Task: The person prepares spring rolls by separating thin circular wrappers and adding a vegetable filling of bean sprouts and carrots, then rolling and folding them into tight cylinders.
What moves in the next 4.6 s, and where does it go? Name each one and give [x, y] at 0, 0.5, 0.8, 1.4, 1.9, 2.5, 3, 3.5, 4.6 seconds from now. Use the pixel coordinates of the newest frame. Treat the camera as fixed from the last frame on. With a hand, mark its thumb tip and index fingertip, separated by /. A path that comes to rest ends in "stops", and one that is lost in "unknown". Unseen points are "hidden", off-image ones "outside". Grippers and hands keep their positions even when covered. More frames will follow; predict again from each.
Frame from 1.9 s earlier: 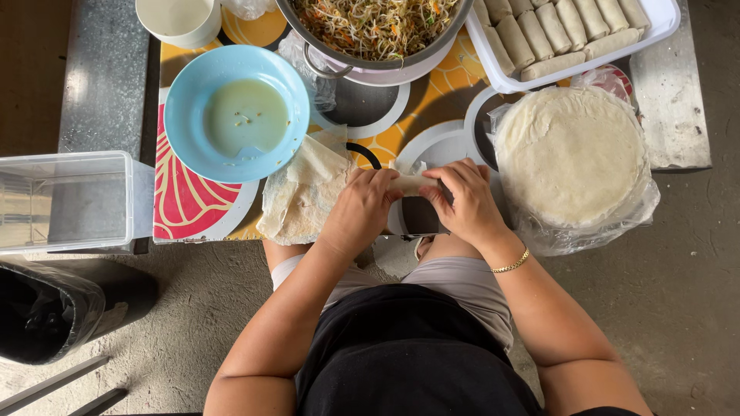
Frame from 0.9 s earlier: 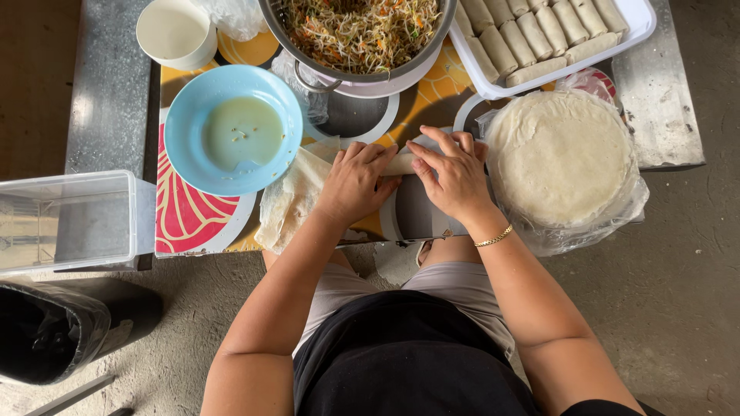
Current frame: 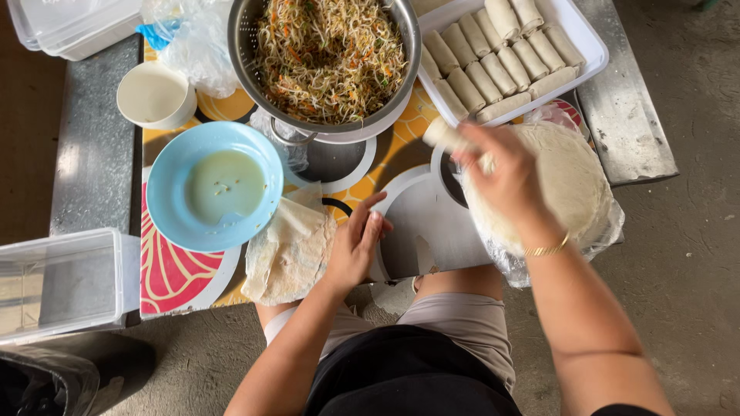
spring roll: [456, 142] [496, 23] [487, 24] stops
round wrapper / spring roll: hidden hidden hidden hidden [531, 201] [531, 201] [531, 201] [466, 196] [405, 164]
folded wrapper piece: hidden hidden hidden hidden [522, 185] [536, 200] [426, 234] [363, 221] [540, 187]
left hand: [378, 213]/[384, 196] [383, 222]/[387, 209] [382, 218]/[387, 207] [384, 218]/[386, 211] [389, 223]/[391, 216] [462, 252]/[464, 202] [423, 239]/[429, 216] [337, 206]/[349, 201] [351, 181]/[355, 172]
right hand: [460, 154]/[464, 131] [494, 24]/[509, 8] [489, 39]/[501, 20] [494, 119]/[502, 118] [491, 180]/[495, 174] [537, 194]/[533, 193] [444, 253]/[453, 216] [446, 213]/[453, 190] [449, 172]/[449, 159]

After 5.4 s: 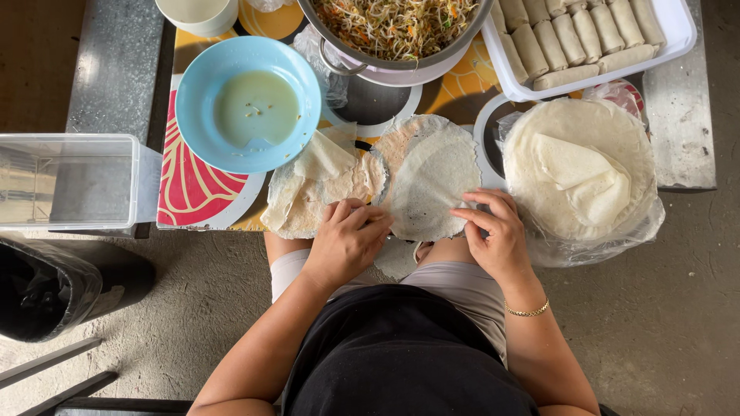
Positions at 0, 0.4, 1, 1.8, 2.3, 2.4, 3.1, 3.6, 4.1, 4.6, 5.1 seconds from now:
torn wrapper piece: [324, 158] [324, 158] [313, 179] [490, 149] [408, 203] [417, 203] [426, 219] stops
torn wrapper strip: hidden hidden [289, 208] [309, 179] [303, 191] [309, 191] [400, 222] [438, 176] [428, 190] [426, 180] [424, 178]
left hand: [383, 234]/[389, 220] [321, 194]/[290, 171] [279, 202]/[269, 186] [307, 186]/[303, 185] [301, 186]/[292, 166] [312, 186]/[300, 176] [387, 192]/[404, 192] [397, 169]/[401, 156] [380, 198]/[395, 189] [376, 204]/[394, 187] [371, 205]/[385, 183]
right hand: [470, 217]/[454, 212] [473, 214]/[454, 211] [319, 186]/[321, 148] [498, 136]/[499, 120] [436, 197]/[444, 183] [447, 201]/[456, 182] [438, 228]/[443, 187] [481, 167]/[481, 156] [468, 192]/[466, 187] [463, 198]/[460, 193] [470, 196]/[459, 188]

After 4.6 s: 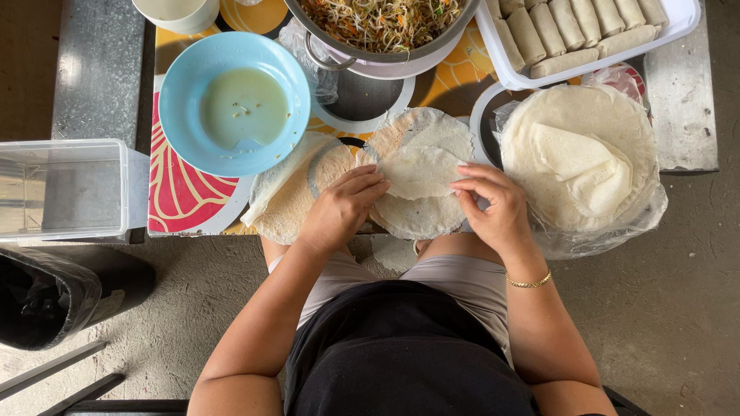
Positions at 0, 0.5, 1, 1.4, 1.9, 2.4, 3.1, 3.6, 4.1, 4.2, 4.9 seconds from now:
handful of bean sprout filling: hidden hidden hidden [392, 13] outside [392, 6] outside [421, 103] [416, 192] stops
left hand: [369, 199]/[387, 181] [364, 200]/[378, 177] [400, 237]/[400, 192] [399, 235]/[395, 193] [398, 235]/[396, 195] [398, 235]/[396, 196] [396, 236]/[396, 196] [358, 192]/[361, 158] [396, 220]/[397, 168] [411, 229]/[418, 150] [426, 209]/[429, 175]
right hand: [458, 189]/[455, 184] [466, 186]/[454, 179] [396, 40]/outside [393, 35]/[390, 6] outside outside outside [424, 123]/[408, 101] [434, 208]/[420, 178] [427, 214]/[426, 174] [436, 195]/[437, 183]

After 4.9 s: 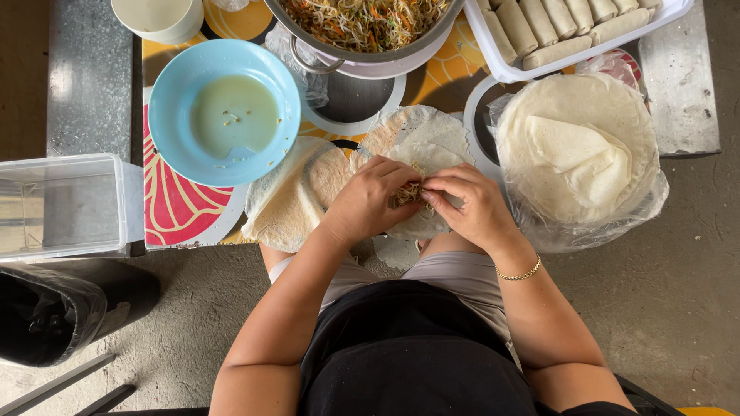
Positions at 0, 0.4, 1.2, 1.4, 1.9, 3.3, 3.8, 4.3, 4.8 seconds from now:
left hand: [418, 210]/[419, 176] [413, 216]/[420, 155] [416, 199]/[420, 154] [419, 197]/[421, 158] [408, 236]/[418, 213] [395, 158]/[391, 144] [406, 124]/[421, 120] [381, 210]/[369, 173] [379, 204]/[387, 191]
right hand: [428, 196]/[429, 184] [423, 206]/[426, 178] [441, 185]/[433, 162] [436, 195]/[434, 167] [460, 192]/[454, 175] [404, 182]/[404, 161] [397, 192]/[398, 169] [393, 200]/[395, 181] [397, 198]/[396, 181]

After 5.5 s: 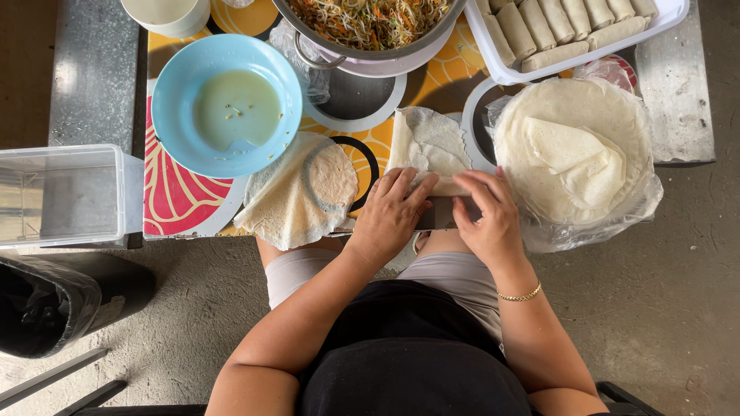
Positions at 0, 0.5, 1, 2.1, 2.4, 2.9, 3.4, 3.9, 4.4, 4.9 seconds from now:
round wrapper / spring roll: [429, 158] [424, 155] [412, 155] [411, 148] [412, 150] [409, 174] [406, 164] [405, 157] [409, 156] [402, 170]
left hand: [429, 204]/[435, 172] [425, 201]/[435, 171] [410, 203]/[421, 159] [404, 156]/[408, 131] [405, 185]/[406, 148] [399, 200]/[405, 175] [395, 162]/[398, 156] [408, 179]/[410, 148] [404, 183]/[408, 149] [392, 192]/[402, 162]
right hand: [456, 199]/[455, 179] [442, 186]/[445, 179] [433, 199]/[428, 189] [425, 152]/[424, 145] [421, 176]/[427, 152] [418, 201]/[419, 174] [420, 162]/[422, 160] [396, 106]/[390, 91] [258, 162]/[238, 121] [412, 179]/[399, 146]

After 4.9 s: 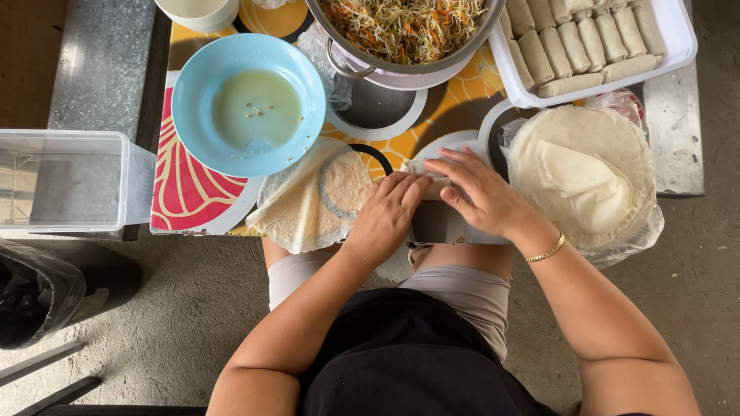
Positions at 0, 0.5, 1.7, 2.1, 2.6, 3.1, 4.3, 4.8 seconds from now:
round wrapper / spring roll: [431, 185] [429, 184] [430, 171] [434, 164] [437, 152] [469, 176] outside [571, 7]
folded wrapper piece: [586, 185] [586, 185] [586, 185] [586, 185] [586, 185] [586, 185] [586, 185] [592, 201]
left hand: [415, 205]/[428, 176] [415, 204]/[430, 179] [413, 167]/[414, 158] [410, 167]/[435, 155] [421, 162]/[435, 130] [436, 161]/[454, 159] [434, 196]/[440, 183] [447, 208]/[446, 192]
right hand: [439, 195]/[427, 161] [427, 204]/[406, 147] [442, 166]/[444, 163] [441, 155]/[443, 150] [442, 166]/[441, 138] [482, 189]/[483, 165] [559, 17]/[579, 3] [568, 215]/[585, 184]

